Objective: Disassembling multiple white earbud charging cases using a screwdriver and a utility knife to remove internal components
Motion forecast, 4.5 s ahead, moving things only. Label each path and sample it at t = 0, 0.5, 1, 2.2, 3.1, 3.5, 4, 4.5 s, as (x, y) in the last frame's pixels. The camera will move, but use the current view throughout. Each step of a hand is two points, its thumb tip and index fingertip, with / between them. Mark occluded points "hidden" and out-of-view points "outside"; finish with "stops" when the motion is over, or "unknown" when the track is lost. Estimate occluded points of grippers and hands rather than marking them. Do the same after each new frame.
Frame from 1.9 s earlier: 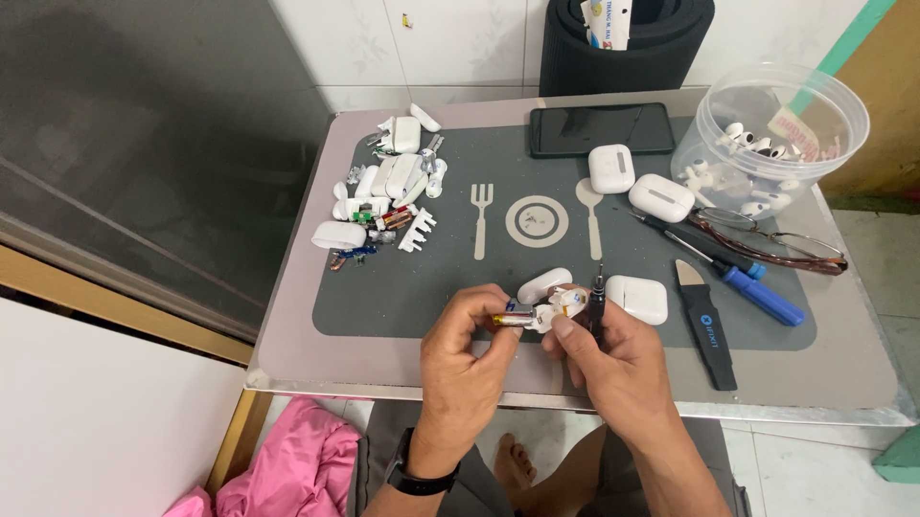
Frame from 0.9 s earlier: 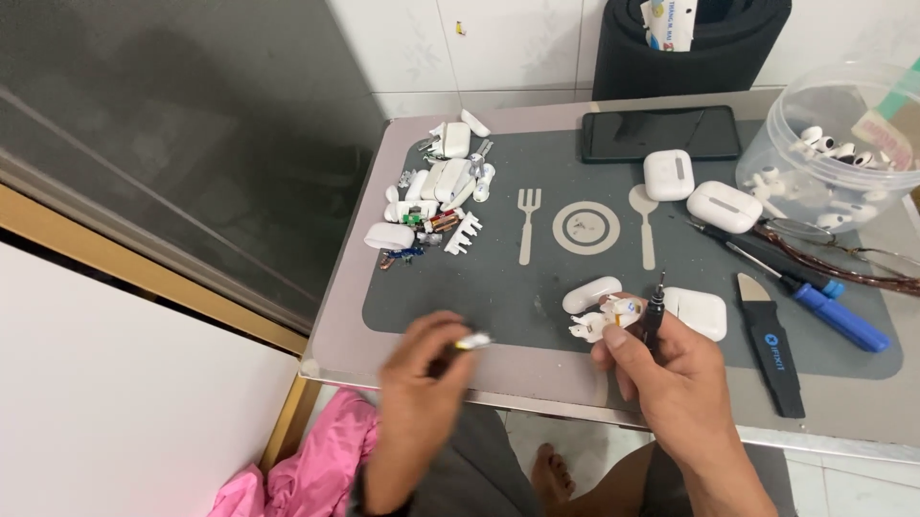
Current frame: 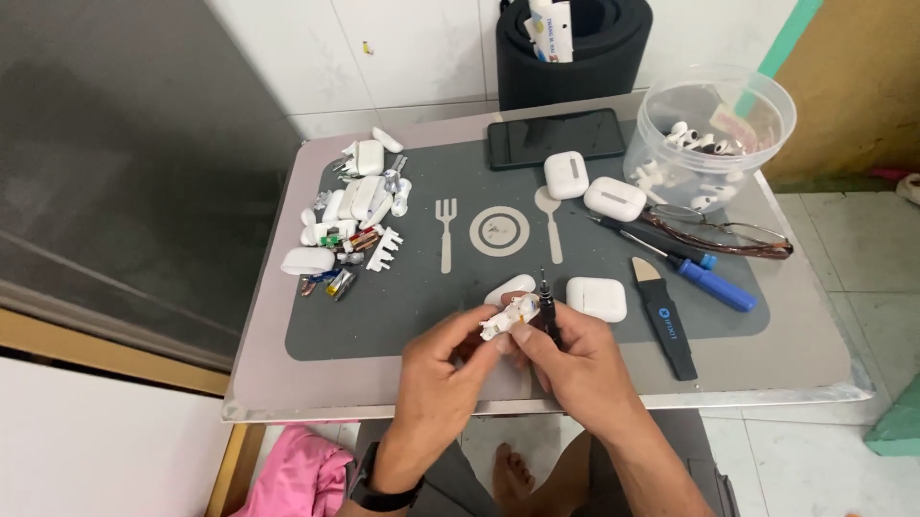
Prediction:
white plastic inner frame: (509, 316) (494, 320) (474, 332) (337, 289) stops
black precision screwdriver: (548, 309) (559, 302) (561, 295) hidden (701, 306) (565, 308) (536, 341) (503, 347)
black utility pry knife: (664, 319) (664, 319) (664, 319) (664, 319) (669, 308) (546, 307) (519, 333) (492, 343)
white case lid: (509, 289) (509, 289) (509, 289) (515, 293) (494, 289) (476, 308) (452, 301) (448, 305)
left hand: (500, 347)/(495, 312) (486, 347)/(479, 318) (452, 364)/(442, 336) (507, 309)/(506, 278) (467, 300)/(491, 269) (490, 310)/(491, 293) (452, 283)/(469, 275) (404, 267)/(464, 291)
right hand: (518, 331)/(499, 307) (530, 321)/(514, 293) (538, 318)/(522, 295) (664, 480)/(661, 435) (654, 343)/(658, 338) (540, 337)/(533, 306) (520, 361)/(498, 334) (494, 369)/(475, 345)

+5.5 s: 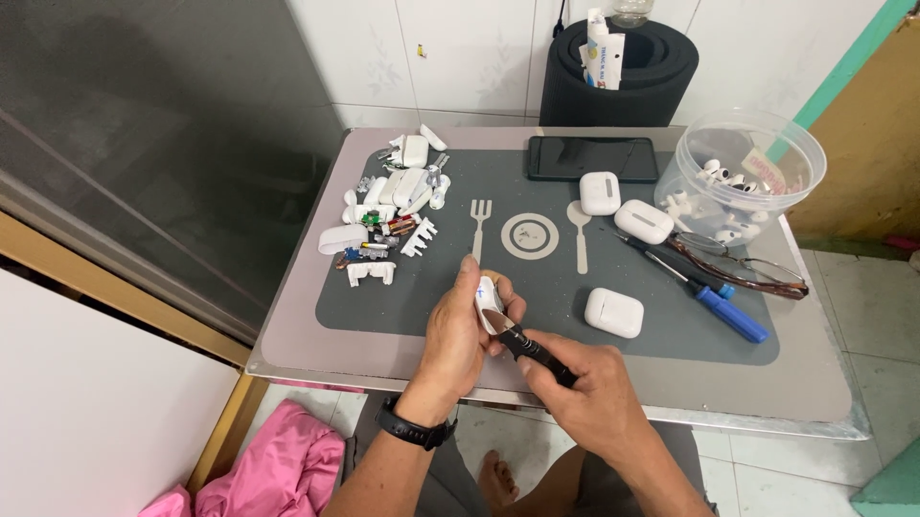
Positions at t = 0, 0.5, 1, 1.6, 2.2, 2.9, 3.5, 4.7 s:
black precision screwdriver: (538, 355) (534, 355) (539, 338) (526, 339) (570, 331) (624, 337) (700, 322) (717, 329)
black utility pry knife: (525, 349) (522, 348) (528, 330) (527, 338) (562, 333) (599, 331) (692, 317) (702, 319)
white case lid: (487, 303) (490, 303) (487, 296) (501, 295) (459, 299) (472, 304) (487, 310) hidden
white lid liner: hidden hidden hidden hidden (531, 291) (489, 272) (489, 275) (494, 321)
left hand: (463, 260)/(507, 297) (472, 265)/(508, 295) (492, 275)/(510, 267) (509, 275)/(522, 270) (459, 285)/(468, 283) (487, 276)/(493, 289) (486, 293)/(491, 256) (491, 322)/(473, 325)
right hand: (527, 372)/(512, 343) (522, 370)/(513, 339) (527, 352)/(516, 338) (535, 361)/(540, 325) (555, 345)/(557, 316) (627, 352)/(634, 313) (684, 327)/(699, 297) (698, 331)/(709, 303)

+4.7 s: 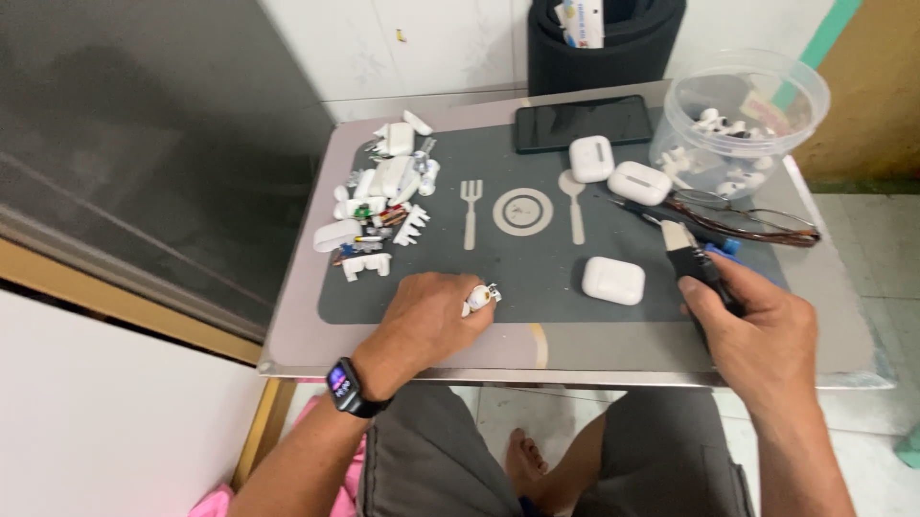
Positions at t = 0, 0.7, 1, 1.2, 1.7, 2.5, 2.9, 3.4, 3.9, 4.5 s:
black precision screwdriver: (719, 286) (717, 275) (723, 271) (724, 274) (723, 278) hidden hidden (788, 274) (698, 276) (725, 298)
black utility pry knife: (694, 276) (685, 273) (692, 268) (691, 270) (699, 272) (781, 271) (781, 271) (781, 271) (746, 267) (728, 290)
white lid liner: (477, 297) (450, 308) (328, 291) (354, 266) (367, 279) (364, 271) stops
white earbud charging case: (591, 158) (591, 158) (591, 158) (591, 158) (591, 158) (591, 158) (565, 141) (610, 159) (616, 143) (505, 293)
left hand: (484, 300)/(467, 305) (434, 313)/(431, 303) (348, 283)/(342, 273) (376, 257)/(355, 243) (358, 259)/(332, 279) (410, 264)/(394, 295) (602, 142)/(561, 137) (614, 144)/(585, 141) (608, 161)/(597, 164) (467, 295)/(494, 256)
right hand: (698, 290)/(710, 259) (699, 290)/(708, 260) (704, 290)/(716, 255) (699, 291)/(714, 262) (693, 290)/(713, 258) (736, 366)/(719, 335) (771, 371)/(747, 320) (736, 294)/(749, 278) (686, 300)/(711, 298) (679, 329)/(674, 296)

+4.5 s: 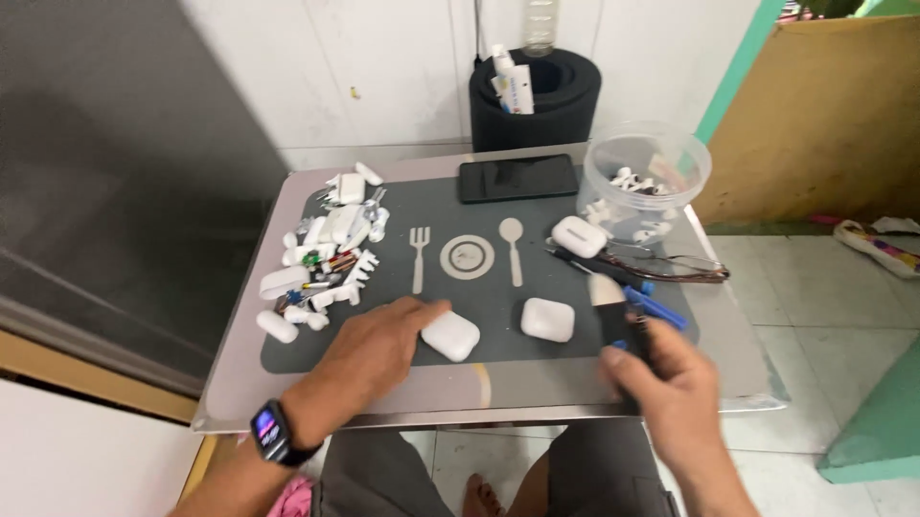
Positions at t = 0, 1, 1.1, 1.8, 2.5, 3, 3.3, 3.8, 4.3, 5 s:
black precision screwdriver: (640, 333) (520, 384) (520, 384) (529, 387) (512, 364) (491, 355) (508, 346) (514, 345) (530, 352) (611, 318)
black utility pry knife: (617, 330) (479, 375) (481, 375) (498, 374) (490, 361) (476, 356) (483, 360) (490, 358) (508, 359) (592, 317)
white earbud charging case: (450, 335) (455, 353) (453, 352) (447, 346) (446, 348) (447, 348) (448, 348) (449, 355) (439, 356) (438, 348)
left hand: (413, 338)/(438, 301) (465, 383)/(455, 313) (463, 382)/(457, 315) (457, 366)/(451, 307) (462, 388)/(460, 314) (467, 385)/(453, 305) (459, 377)/(451, 313) (459, 379)/(450, 313) (454, 379)/(442, 309) (469, 375)/(463, 316)
right hand: (604, 363)/(599, 332) (514, 400)/(502, 372) (516, 402)/(505, 371) (513, 399)/(500, 367) (503, 382)/(485, 354) (496, 374)/(481, 362) (490, 383)/(482, 374) (502, 373)/(498, 372) (513, 368)/(514, 370) (606, 324)/(610, 299)

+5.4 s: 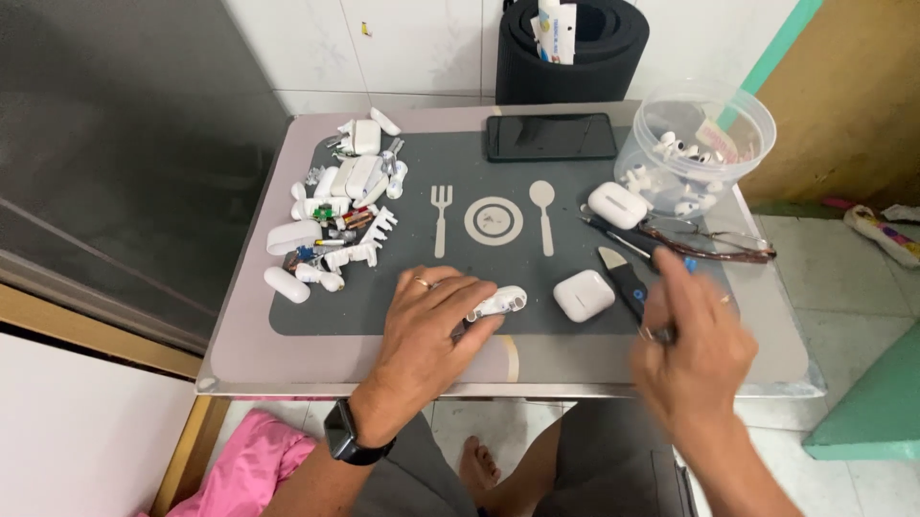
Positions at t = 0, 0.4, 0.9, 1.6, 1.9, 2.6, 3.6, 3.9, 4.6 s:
black precision screwdriver: (663, 327) (570, 309) (583, 318) (575, 335) (585, 336) (584, 307) (610, 310) (604, 312) (611, 312)
white earbud charging case: (442, 303) (429, 289) stops
white earbud socket tray: (497, 302) (485, 306) (500, 311) (503, 315) (503, 311) (498, 316) (460, 299) (455, 299) (355, 322)
white case lid with hinge: hidden (504, 299) (516, 307) (516, 312) (521, 306) (506, 283) (529, 289) stops
left hand: (497, 319)/(495, 287) (486, 332)/(486, 292) (487, 333)/(492, 294) (492, 331)/(505, 300) (505, 330)/(506, 291) (491, 328)/(502, 296) (467, 319)/(447, 262) (469, 318)/(446, 260) (344, 328)/(358, 295)
right hand: (643, 301)/(635, 265) (512, 320)/(503, 299) (520, 324)/(510, 301) (512, 333)/(508, 308) (517, 331)/(518, 303) (518, 309)/(517, 284) (546, 309)/(540, 283) (550, 309)/(545, 286) (544, 309)/(535, 286)

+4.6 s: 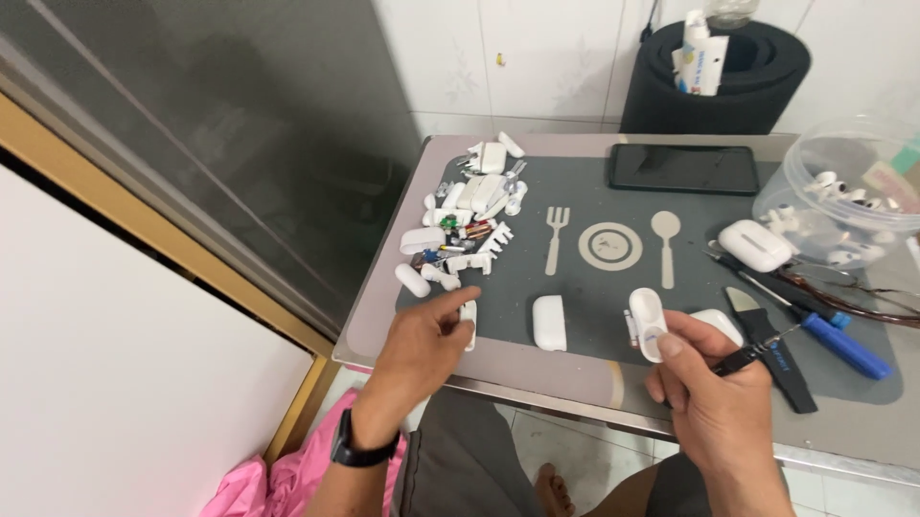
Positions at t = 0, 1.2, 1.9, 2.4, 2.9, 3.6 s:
black precision screwdriver: (742, 358) (711, 366) (863, 370) (836, 353) (664, 417) (645, 408)
black utility pry knife: (772, 349) (772, 349) (772, 349) (796, 333) (635, 382) (622, 376)
white earbud socket tray: (469, 323) (534, 216) stops
white case lid with hinge: (648, 323) (615, 334) (592, 327) (596, 320) (582, 321) (583, 323)
left hand: (462, 326)/(476, 298) (604, 330)/(602, 293) (600, 323)/(618, 302) (599, 327)/(614, 283) (573, 304)/(600, 279) (581, 306)/(607, 286)
right hand: (662, 343)/(653, 318) (632, 351)/(627, 333) (782, 363)/(828, 348) (796, 378)/(815, 383) (629, 405)/(617, 370) (619, 397)/(617, 364)

